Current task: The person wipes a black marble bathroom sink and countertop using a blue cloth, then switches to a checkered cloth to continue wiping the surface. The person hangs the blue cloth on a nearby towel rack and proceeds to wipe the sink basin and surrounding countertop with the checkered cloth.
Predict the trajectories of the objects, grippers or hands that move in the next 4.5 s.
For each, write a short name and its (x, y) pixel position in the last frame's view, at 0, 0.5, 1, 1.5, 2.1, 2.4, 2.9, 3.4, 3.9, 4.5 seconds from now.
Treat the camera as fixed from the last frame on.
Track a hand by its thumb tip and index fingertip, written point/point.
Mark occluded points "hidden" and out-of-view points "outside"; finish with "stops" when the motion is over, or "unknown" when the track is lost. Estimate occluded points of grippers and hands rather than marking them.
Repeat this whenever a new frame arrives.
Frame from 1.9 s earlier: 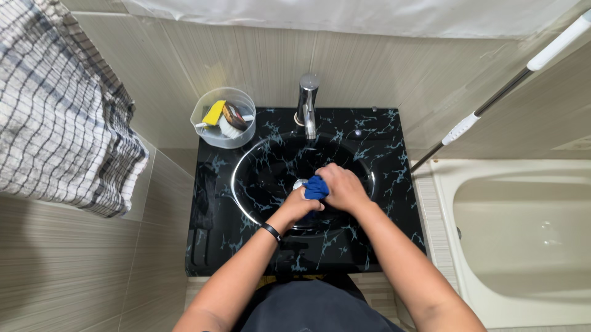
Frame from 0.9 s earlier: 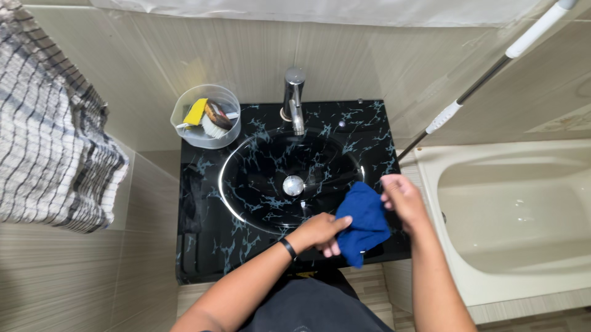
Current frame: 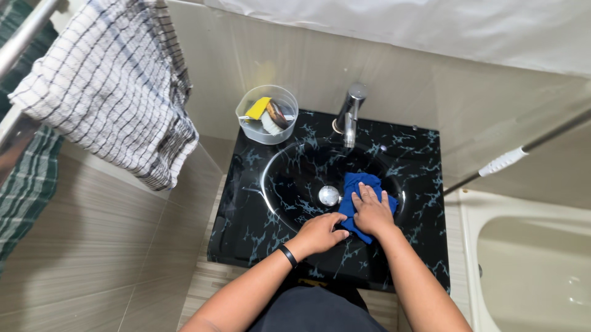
blue cloth: (365, 198) (350, 165) (312, 165) (304, 199) (368, 188) (372, 173) (352, 185) (345, 206) (325, 232) (287, 229)
left hand: (346, 235)/(345, 219) (334, 226)/(330, 209) (308, 204)/(305, 190) (321, 209)/(317, 203) (349, 228)/(346, 213) (343, 226)/(341, 211) (331, 224)/(328, 209) (330, 224)/(330, 209) (309, 225)/(308, 209) (279, 226)/(282, 216)
right hand: (358, 215)/(354, 193) (348, 187)/(337, 164) (302, 198)/(298, 170) (316, 220)/(313, 221) (357, 212)/(354, 205) (362, 199)/(356, 175) (348, 189)/(349, 181) (329, 225)/(327, 211) (309, 237)/(302, 224) (276, 265)/(276, 255)

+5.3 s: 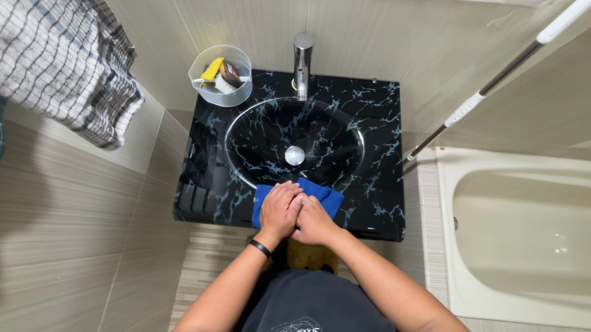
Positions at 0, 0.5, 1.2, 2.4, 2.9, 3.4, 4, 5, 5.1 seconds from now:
blue cloth: (300, 199) (342, 203) (375, 180) (383, 99) (360, 96) (354, 104) (329, 78) (274, 157) (266, 154)
left hand: (300, 198)/(299, 190) (348, 202)/(345, 195) (383, 169)/(379, 164) (373, 99)/(368, 80) (347, 99)/(339, 82) (336, 116)/(331, 95) (299, 117)/(293, 97) (268, 156)/(270, 152) (265, 156)/(269, 157)
right hand: (290, 231)/(285, 213) (326, 231)/(326, 212) (357, 194)/(362, 174) (359, 104)/(360, 89) (333, 101)/(338, 81) (328, 117)/(328, 98) (336, 60)/(339, 51) (276, 176)/(275, 164) (275, 171)/(275, 166)

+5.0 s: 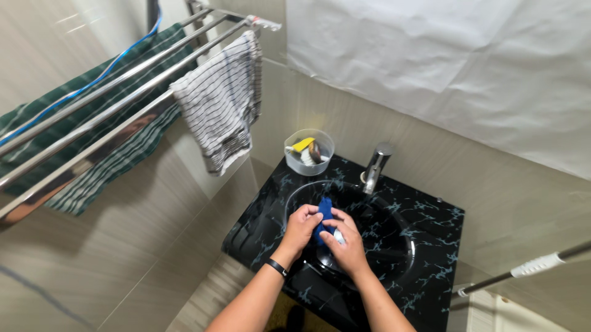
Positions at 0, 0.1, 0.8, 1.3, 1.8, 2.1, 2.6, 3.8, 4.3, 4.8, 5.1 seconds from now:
blue cloth: (325, 218) (319, 212) (304, 206) (259, 214) (244, 211) (230, 219) (199, 196) (49, 167) (95, 195) (87, 177) (90, 177)
left hand: (320, 215)/(322, 213) (318, 214)/(320, 216) (288, 196)/(289, 179) (254, 192)/(254, 189) (213, 213)/(212, 203) (229, 210)/(228, 201) (157, 193)/(160, 194) (2, 191)/outside (51, 177)/(17, 155) (46, 171)/(13, 163) (36, 174)/(19, 179)
right hand: (322, 234)/(325, 223) (322, 229)/(323, 226) (323, 183)/(322, 183) (268, 190)/(269, 183) (272, 163)/(272, 157) (235, 159)/(235, 152) (238, 135)/(237, 127) (78, 154)/(35, 105) (79, 148)/(67, 139) (151, 137)/(163, 116) (153, 109)/(154, 100)

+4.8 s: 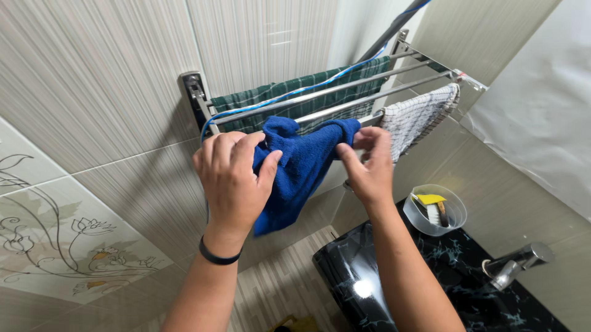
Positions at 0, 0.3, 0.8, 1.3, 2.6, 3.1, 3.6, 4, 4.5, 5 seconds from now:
white checkered cloth: (417, 115) (417, 115) (417, 115) (420, 118) (394, 254) (409, 227) (367, 240) (370, 245) (412, 224) (388, 227)
left hand: (280, 153)/(262, 137) (270, 152)/(256, 150) (269, 150)/(260, 149) (372, 211)/(369, 197) (368, 226)/(372, 220) (376, 193)/(386, 191) (327, 249)/(332, 247) (340, 241)/(343, 240) (380, 192)/(374, 175) (343, 236)/(341, 218)
right hand: (343, 148)/(362, 133) (358, 125)/(362, 117) (369, 115)/(374, 97) (405, 146)/(404, 132) (437, 230)/(425, 224) (465, 212)/(448, 199) (403, 265)/(403, 268) (401, 261)/(399, 263) (471, 217)/(466, 211) (430, 263)/(424, 262)

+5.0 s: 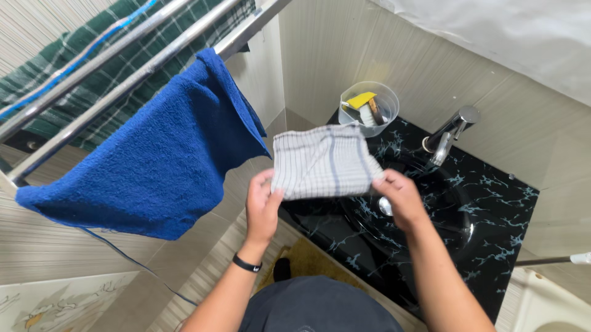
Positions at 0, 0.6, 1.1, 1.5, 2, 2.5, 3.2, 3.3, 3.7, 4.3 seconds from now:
white checkered cloth: (323, 163) (325, 184) (324, 184) (343, 190) (323, 166) (327, 189) (333, 188) (335, 186) (308, 188) (306, 184)
left hand: (280, 190)/(274, 171) (285, 216)/(280, 202) (287, 220)/(293, 206) (281, 181)/(285, 175) (269, 180)/(274, 175) (283, 189)/(287, 188) (333, 225)/(336, 199) (328, 220)/(330, 199) (291, 204)/(292, 192) (300, 217)/(305, 198)
right hand: (376, 182)/(371, 182) (374, 208)/(376, 208) (368, 222)/(362, 208) (398, 176)/(397, 167) (384, 168)/(380, 159) (372, 171)/(370, 166) (364, 181)/(366, 177) (359, 180)/(366, 175) (312, 202)/(309, 185) (297, 205)/(304, 175)

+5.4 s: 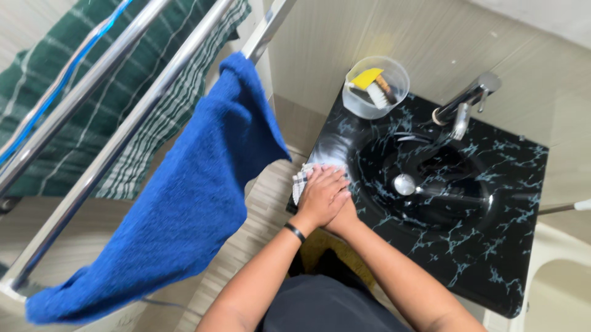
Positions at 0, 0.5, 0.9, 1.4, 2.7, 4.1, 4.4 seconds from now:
white checkered cloth: (314, 183) (316, 166) (321, 141) (325, 134) (317, 174) (316, 200) (315, 210)
left hand: (349, 195)/(348, 180) (337, 173)/(341, 163) (340, 146)/(341, 136) (342, 141)/(343, 127) (320, 193)/(325, 179) (323, 227)/(325, 204) (323, 231)/(327, 213)
right hand: (310, 196)/(309, 170) (311, 183)/(311, 155) (315, 159)/(319, 131) (315, 154)/(318, 125) (295, 201)/(305, 173) (300, 227)/(303, 199) (299, 236)/(307, 207)

